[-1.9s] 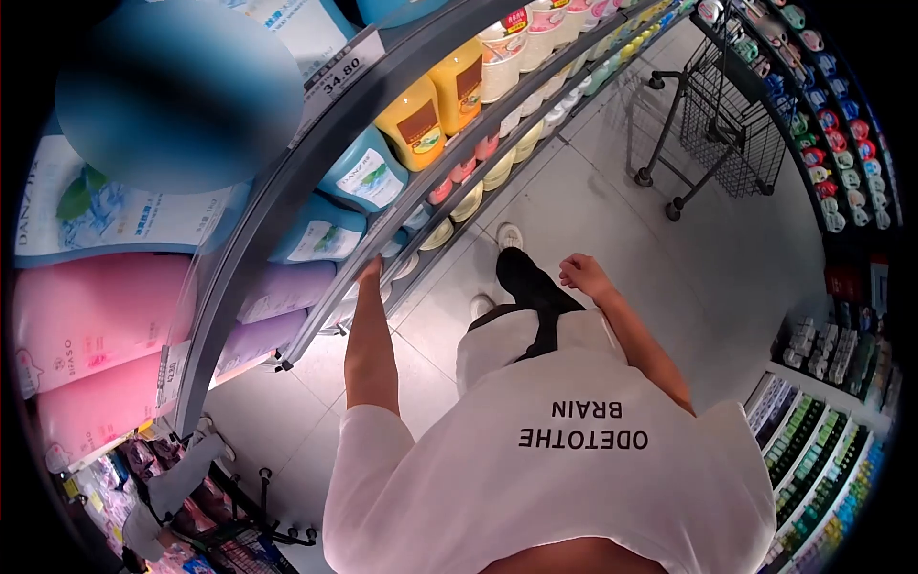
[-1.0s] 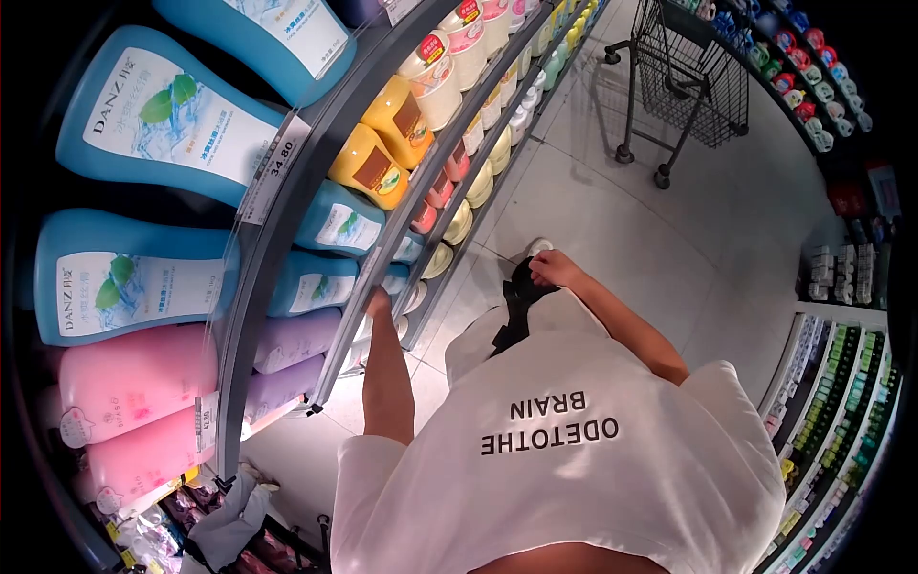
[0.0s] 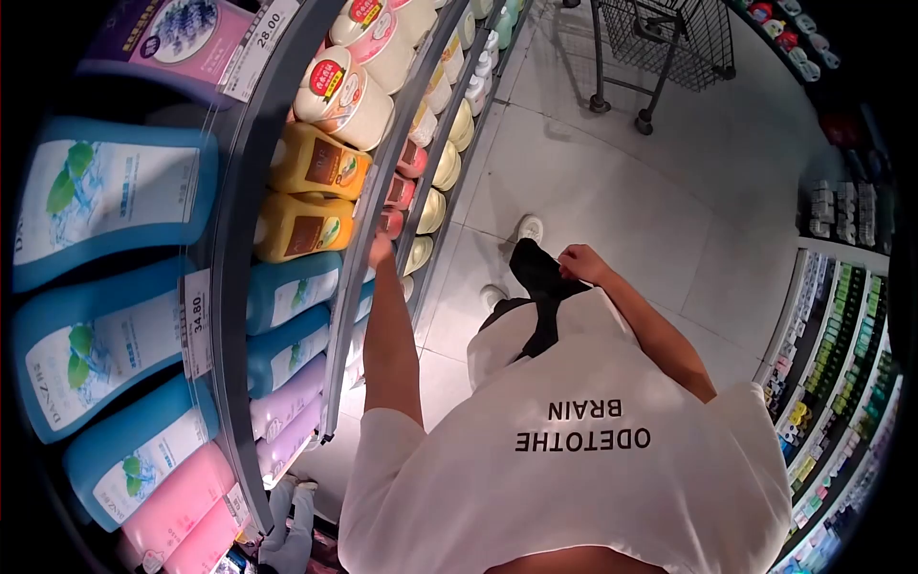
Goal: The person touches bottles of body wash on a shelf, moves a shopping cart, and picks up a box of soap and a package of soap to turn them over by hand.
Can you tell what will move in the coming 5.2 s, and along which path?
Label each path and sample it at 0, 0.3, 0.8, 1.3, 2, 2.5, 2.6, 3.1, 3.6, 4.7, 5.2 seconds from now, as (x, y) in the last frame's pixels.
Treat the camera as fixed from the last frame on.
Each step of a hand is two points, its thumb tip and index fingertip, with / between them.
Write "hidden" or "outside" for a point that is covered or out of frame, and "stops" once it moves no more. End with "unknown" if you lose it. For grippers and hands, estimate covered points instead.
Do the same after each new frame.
left hand: (375, 221)/(369, 225) (365, 216)/(357, 220) (341, 243)/(344, 227) (357, 225)/(359, 230) (395, 225)/(377, 229) (510, 82)/(513, 97) (538, 45)/(544, 69) (523, 4)/(540, 17) outside outside outside
right hand: (560, 256)/(559, 261) (579, 236)/(577, 241) (587, 195)/(585, 203) (588, 174)/(584, 180) (599, 160)/(594, 166) (595, 86)/(592, 93) (585, 56)/(582, 64) (522, 10)/(524, 16) outside unknown

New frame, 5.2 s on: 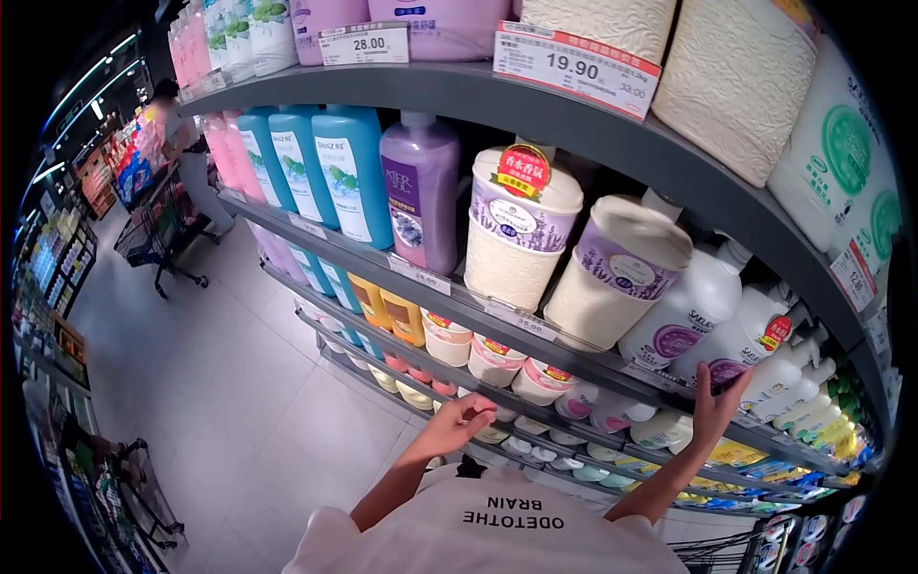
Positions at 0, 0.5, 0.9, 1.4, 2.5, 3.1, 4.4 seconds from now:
left hand: (490, 417)/(493, 412) (426, 426)/(429, 420) (420, 434)/(429, 432) (387, 415)/(404, 397) (394, 425)/(424, 409) (417, 451)/(452, 442) outside
right hand: (705, 365)/(745, 352) (711, 377)/(746, 369) (424, 418)/(429, 409) (404, 404)/(416, 393) (436, 409)/(441, 402) (458, 437)/(458, 428) outside

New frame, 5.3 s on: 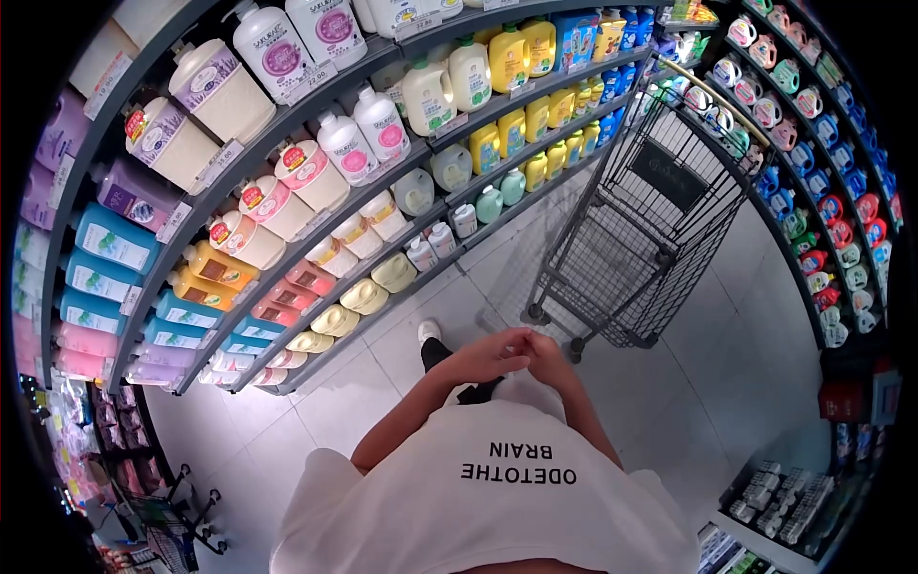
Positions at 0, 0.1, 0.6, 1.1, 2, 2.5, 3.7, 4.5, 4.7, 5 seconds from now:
metal wire shopping cart: (641, 230) (641, 230) (641, 230) (641, 230) (632, 235) (631, 233) (633, 234) (656, 260) (655, 271) (657, 282)
left hand: (522, 362)/(533, 333) (522, 362)/(531, 334) (500, 350)/(503, 333) (498, 356)/(509, 351) (497, 356)/(498, 349) (495, 360)/(498, 353) (491, 352)/(495, 347) (541, 352)/(541, 346) (546, 352)/(546, 348) (559, 294)/(559, 304)
right hand: (524, 344)/(512, 339) (523, 343)/(511, 338) (503, 351)/(499, 352) (500, 351)/(487, 343) (605, 306)/(584, 312) (621, 311)/(600, 314) (609, 314)/(600, 316) (652, 382)/(641, 391) (662, 395)/(650, 406) (675, 405)/(660, 407)

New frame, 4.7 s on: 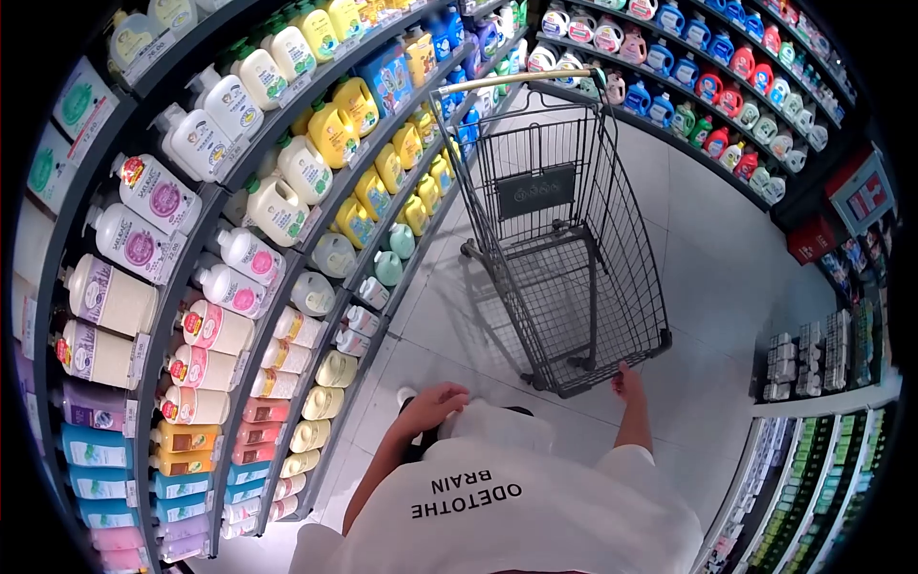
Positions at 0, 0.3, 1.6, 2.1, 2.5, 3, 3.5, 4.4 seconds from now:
metal wire shopping cart: (559, 251) (562, 261) (598, 219) (645, 182) (664, 164) (674, 134) (677, 117) (676, 96)
left hand: (463, 399)/(465, 393) (453, 340)/(460, 347) (524, 253)/(521, 279) (583, 211)/(583, 233) (612, 176)/(613, 194) (633, 147)/(634, 164) (643, 131)/(645, 148) (656, 101)/(658, 116)
right hand: (622, 360)/(615, 376) (634, 367)/(621, 375) (620, 366)/(613, 371) (674, 302)/(662, 302) (691, 262)/(681, 261) (710, 220)/(697, 224) (711, 192)/(700, 196) (707, 164)/(700, 167)

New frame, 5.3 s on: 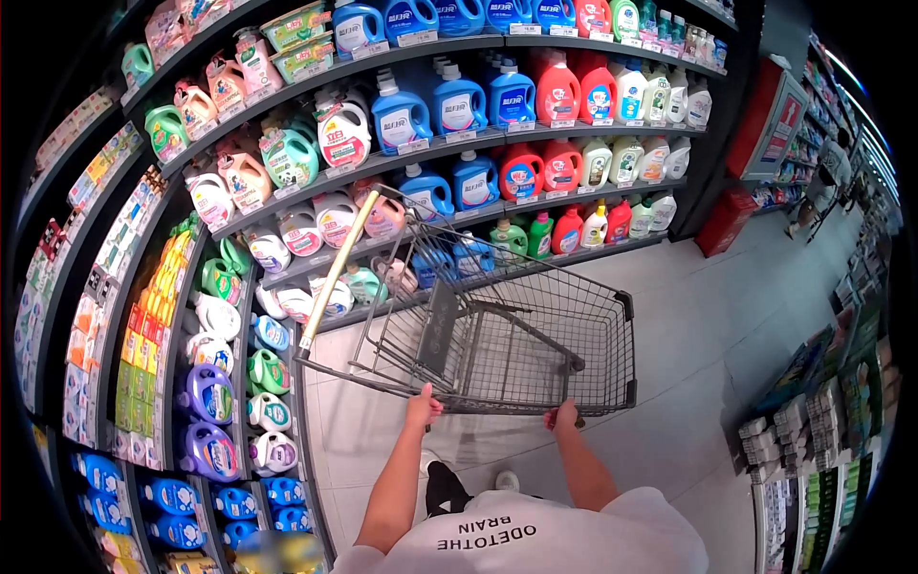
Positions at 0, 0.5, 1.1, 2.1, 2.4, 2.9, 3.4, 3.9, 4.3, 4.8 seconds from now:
metal wire shopping cart: (488, 330) (430, 309) (387, 296) (346, 253) (327, 249) (306, 201) stops
left hand: (428, 382)/(438, 404) (390, 342)/(397, 360) (334, 501)/(337, 500) (287, 396)/(291, 398) (290, 397)/(291, 401) (277, 362)/(280, 367) (262, 416)/(264, 420) (259, 412)/(263, 416) (240, 374)/(244, 373) (239, 371)/(242, 370)
right hand: (571, 397)/(552, 408) (513, 405)/(494, 410) (449, 401)/(424, 401) (368, 352)/(366, 361) (351, 344)/(350, 352) (332, 347)/(333, 354) (284, 305)/(285, 310) (255, 334)/(258, 337) (224, 276)/(225, 281) (190, 242)/(192, 247)

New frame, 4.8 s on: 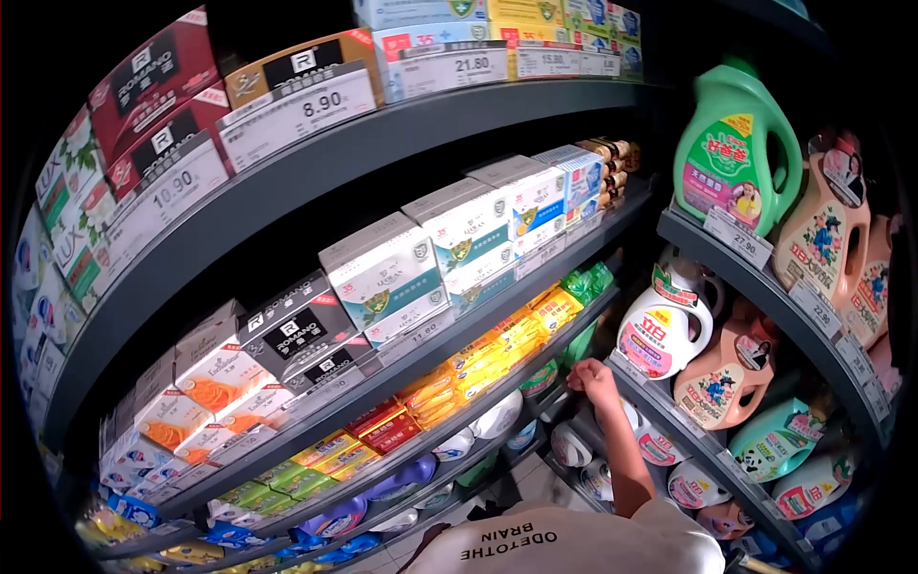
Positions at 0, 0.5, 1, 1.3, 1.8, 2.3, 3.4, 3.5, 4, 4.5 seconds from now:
black and gray Romano soap box: (297, 329) (297, 329) (298, 329) (301, 329) (368, 449) (424, 515) (417, 497) stops
left hand: (452, 506)/(456, 507) (433, 532)/(438, 531) (400, 539)/(405, 537) (385, 530)/(391, 528) (392, 535)/(401, 527) (425, 558)/(428, 495) (418, 532)/(387, 476) (418, 531)/(385, 475) (416, 527)/(385, 470) (413, 527)/(370, 462)
right hand: (579, 364)/(573, 370) (444, 292)/(438, 257) (305, 356)/(278, 293) (313, 342)/(281, 289) (398, 471)/(359, 430) (429, 542)/(428, 497) (438, 533)/(428, 463) (443, 537)/(431, 459) (437, 527)/(433, 454) (436, 528)/(429, 457)

